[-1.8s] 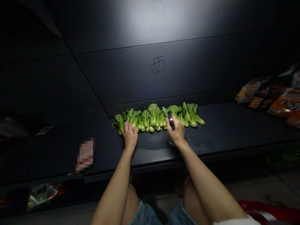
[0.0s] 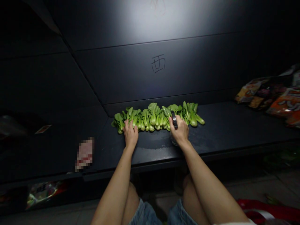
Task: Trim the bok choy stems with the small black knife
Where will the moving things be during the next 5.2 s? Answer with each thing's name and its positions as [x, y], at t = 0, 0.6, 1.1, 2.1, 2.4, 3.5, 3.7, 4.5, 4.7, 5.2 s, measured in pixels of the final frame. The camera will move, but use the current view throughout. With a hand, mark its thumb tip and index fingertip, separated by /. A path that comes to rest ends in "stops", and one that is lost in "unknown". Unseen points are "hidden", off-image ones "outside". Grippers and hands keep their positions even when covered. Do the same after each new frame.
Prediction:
clear spray bottle with black nozzle: [175, 131] [169, 131] [161, 132] [157, 130] [157, 129] [151, 131] [151, 131] [156, 131] stops
left hand: [135, 126]/[133, 120] [134, 126]/[132, 120] [131, 127]/[130, 122] [156, 133]/[148, 120] [162, 125]/[153, 116] [156, 125]/[156, 124] [157, 124]/[157, 124] [164, 124]/[163, 124] stops
right hand: [170, 118]/[171, 120] [162, 119]/[164, 120] [150, 122]/[154, 123] [171, 121]/[172, 108] [185, 117]/[178, 112] [176, 122]/[179, 117] [177, 121]/[179, 117] [186, 121]/[188, 117] [187, 123]/[190, 117] [193, 119]/[193, 116]

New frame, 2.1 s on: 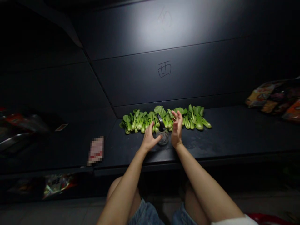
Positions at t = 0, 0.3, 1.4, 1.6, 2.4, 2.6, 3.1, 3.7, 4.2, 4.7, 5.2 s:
clear spray bottle with black nozzle: [163, 132] [163, 131] [157, 132] [157, 132] [161, 133] [161, 133] [162, 133] [161, 131] [160, 131] stops
long-stemmed bok choy: [204, 121] [204, 121] [204, 121] [204, 121] [204, 121] [204, 121] [200, 118] [200, 114] [200, 113] [202, 116] [203, 118]
left hand: [161, 134]/[154, 121] [167, 127]/[159, 118] [162, 127]/[161, 126] [163, 126]/[162, 126] [170, 126]/[168, 126] [170, 126]/[169, 125] [171, 125]/[169, 124] [169, 124]/[167, 123] [169, 124]/[167, 123] stops
right hand: [176, 123]/[177, 110] [191, 119]/[184, 115] [182, 125]/[184, 120] [183, 124]/[185, 120] [192, 124]/[194, 120] [193, 126]/[196, 120] [199, 123]/[199, 119] [198, 121]/[198, 118] [197, 118]/[196, 118] [194, 118]/[194, 120] [181, 124]/[178, 117]

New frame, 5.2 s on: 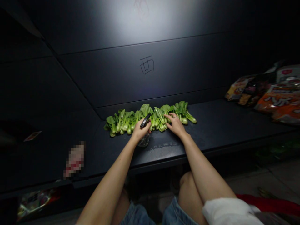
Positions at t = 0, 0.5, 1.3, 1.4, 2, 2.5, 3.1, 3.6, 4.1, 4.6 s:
right hand: [168, 122]/[165, 115] [173, 118]/[174, 113] [164, 119]/[166, 118] [162, 120]/[164, 119] [164, 118]/[164, 115] [158, 121]/[156, 119] [168, 123]/[164, 120] [169, 121]/[168, 118] [168, 122]/[166, 119] [168, 120]/[165, 116]

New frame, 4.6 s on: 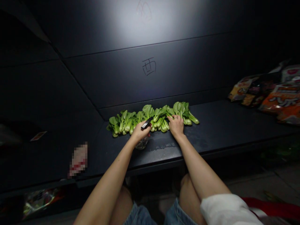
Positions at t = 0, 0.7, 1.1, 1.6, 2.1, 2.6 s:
small leafy bok choy: [170, 114] [172, 106] [168, 114] stops
right hand: [170, 121]/[167, 117] [177, 114]/[177, 113] [170, 120]/[172, 121] [156, 125]/[154, 117] [162, 121]/[160, 120] [161, 123]/[159, 121]

